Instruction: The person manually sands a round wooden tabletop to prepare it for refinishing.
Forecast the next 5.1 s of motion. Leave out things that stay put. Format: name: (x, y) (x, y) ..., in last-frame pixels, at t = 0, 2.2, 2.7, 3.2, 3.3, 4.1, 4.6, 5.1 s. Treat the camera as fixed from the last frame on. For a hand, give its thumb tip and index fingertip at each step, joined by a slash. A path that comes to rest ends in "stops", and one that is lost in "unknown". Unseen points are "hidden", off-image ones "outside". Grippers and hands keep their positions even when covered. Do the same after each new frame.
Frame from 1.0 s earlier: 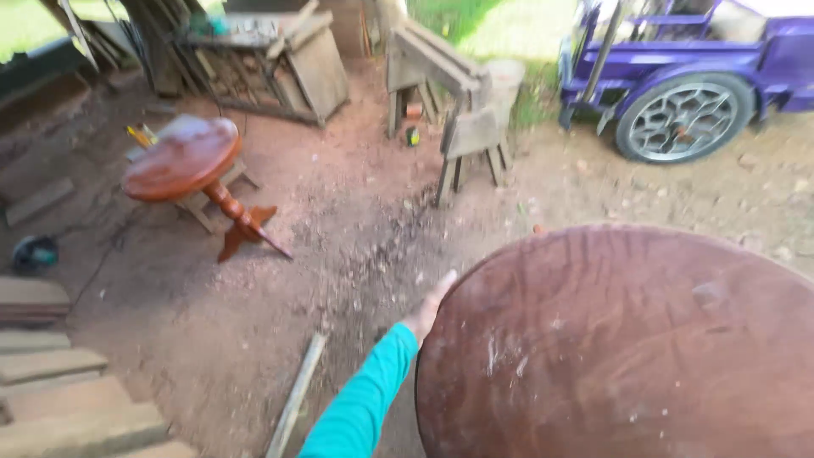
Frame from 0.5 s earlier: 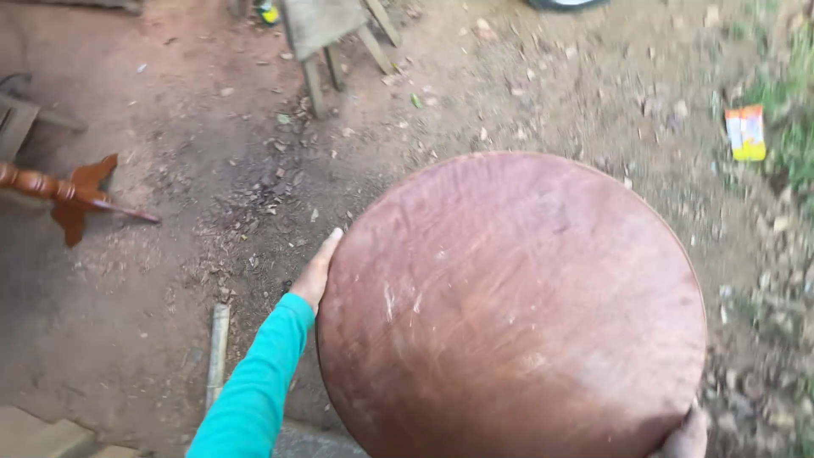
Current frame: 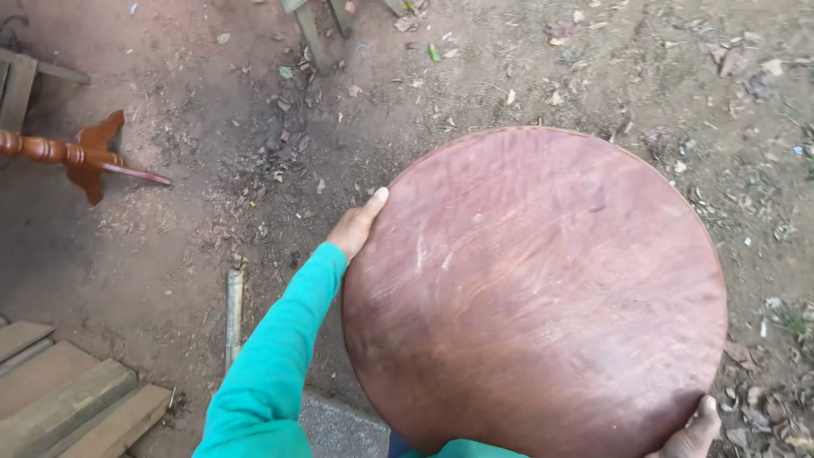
left hand: (377, 189)/(390, 213) (120, 196)/(131, 204) (30, 21)/(46, 30) outside outside outside outside outside

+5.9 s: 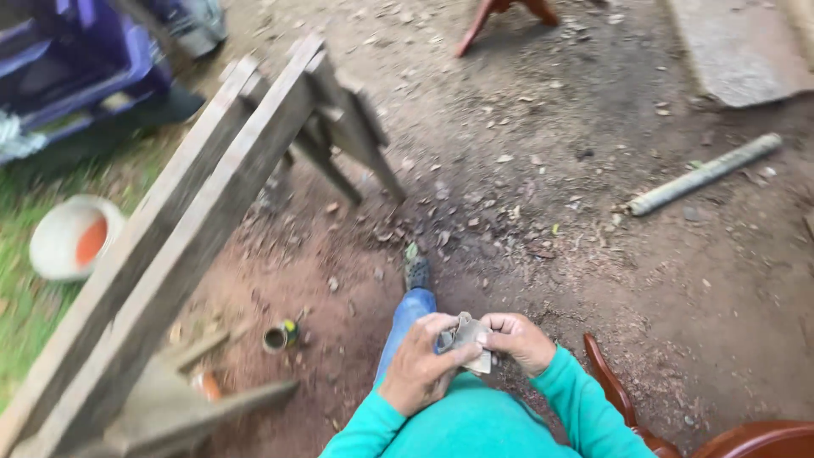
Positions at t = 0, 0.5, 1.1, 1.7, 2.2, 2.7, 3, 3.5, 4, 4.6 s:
folded gray sandpaper: (468, 342) (557, 122) outside outside outside outside outside outside outside outside
left hand: (458, 369)/(475, 339) (562, 117)/(557, 117) outside outside outside outside outside outside outside outside
right hand: (483, 334)/(480, 337) (579, 142)/(565, 141) outside outside outside outside stops

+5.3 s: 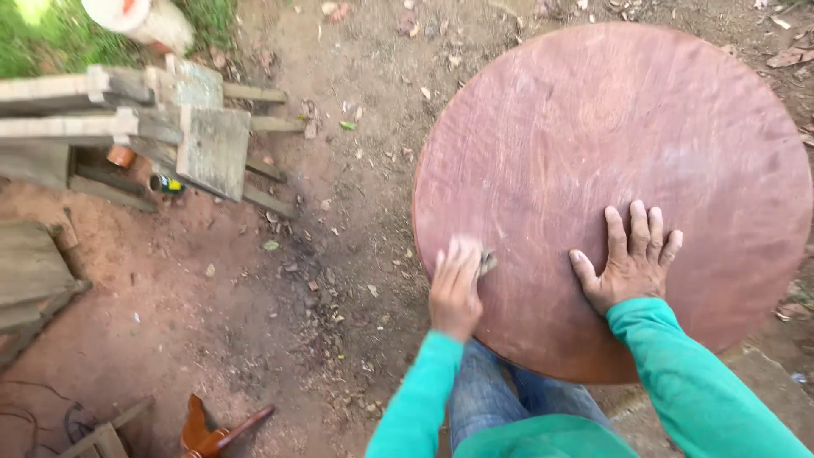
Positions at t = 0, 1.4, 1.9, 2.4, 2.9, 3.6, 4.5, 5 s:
folded gray sandpaper: (477, 261) (483, 287) (481, 288) (485, 266) (469, 296) (456, 229) (446, 258) (452, 263)
left hand: (471, 259)/(475, 236) (500, 266)/(483, 267) (478, 256)/(476, 246) (509, 224)/(506, 215) (492, 230)/(496, 222) (480, 195)/(490, 178) (469, 206)/(469, 195) (470, 215)/(478, 202)

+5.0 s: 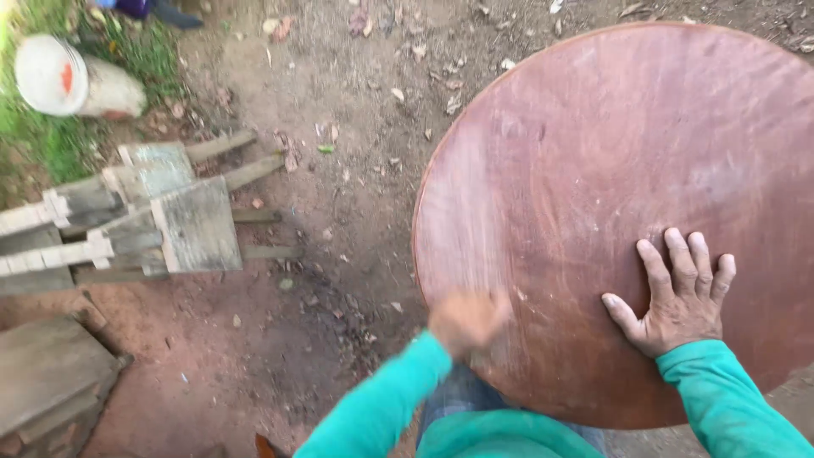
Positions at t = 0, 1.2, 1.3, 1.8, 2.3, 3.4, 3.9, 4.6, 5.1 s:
folded gray sandpaper: (478, 341) (526, 179) (528, 306) (520, 230) (524, 120) (527, 308) (535, 403) (509, 404) (482, 361)
left hand: (484, 280)/(490, 265) (532, 136)/(531, 112) (533, 216)/(543, 193) (522, 170)/(524, 148) (531, 64)/(526, 52) (545, 289)/(542, 276) (538, 339)/(537, 332) (518, 347)/(517, 338) (491, 322)/(496, 319)
right hand: (606, 298)/(645, 246) (606, 305)/(645, 252) (605, 302)/(644, 250) (606, 300)/(645, 246) (606, 303)/(643, 251) (673, 328)/(735, 290) (676, 325)/(737, 289) (675, 323)/(734, 292) (671, 326)/(729, 298)

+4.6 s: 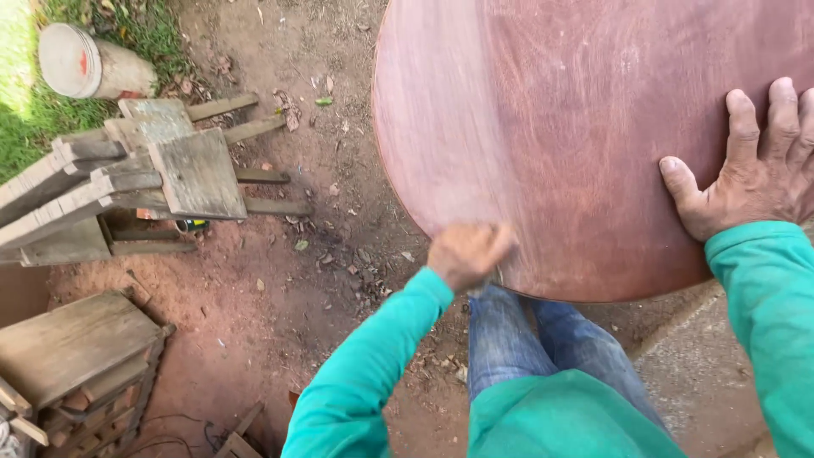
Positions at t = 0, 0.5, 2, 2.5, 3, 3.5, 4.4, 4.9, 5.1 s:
folded gray sandpaper: (487, 276) (455, 233) (512, 237) (573, 307) (574, 308) (540, 249) outside outside (546, 134)
left hand: (494, 217)/(492, 205) (463, 191)/(466, 185) (531, 206)/(526, 194) (585, 235)/(585, 213) (591, 255)/(595, 232) (558, 185)/(566, 169) outside outside (586, 18)/outside
right hand: (674, 171)/(740, 114) (673, 183)/(738, 128) (662, 172)/(739, 95) (658, 170)/(731, 91) (658, 175)/(727, 97) (660, 175)/(731, 98) (657, 185)/(723, 116) (657, 183)/(722, 115) (658, 175)/(727, 107)

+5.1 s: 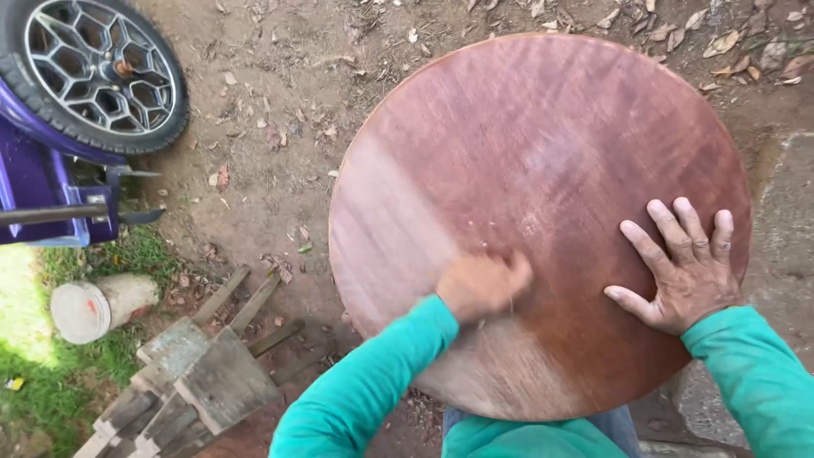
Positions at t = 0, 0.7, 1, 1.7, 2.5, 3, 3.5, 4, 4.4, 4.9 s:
folded gray sandpaper: (501, 307) (435, 173) (475, 241) (619, 444) (608, 366) (619, 350) (587, 313) (466, 151) (385, 59) (425, 58)
left hand: (486, 209)/(478, 189) (438, 138)/(439, 132) (473, 199)/(471, 187) (612, 386)/(625, 364) (600, 328)/(600, 313) (635, 316)/(632, 313) (590, 268)/(593, 243) (464, 128)/(464, 118) (380, 12)/(371, 19) (431, 44)/(434, 39)
right hand: (607, 294)/(629, 226) (607, 300)/(625, 234) (606, 295)/(626, 229) (616, 286)/(622, 232) (644, 287)/(676, 243) unknown

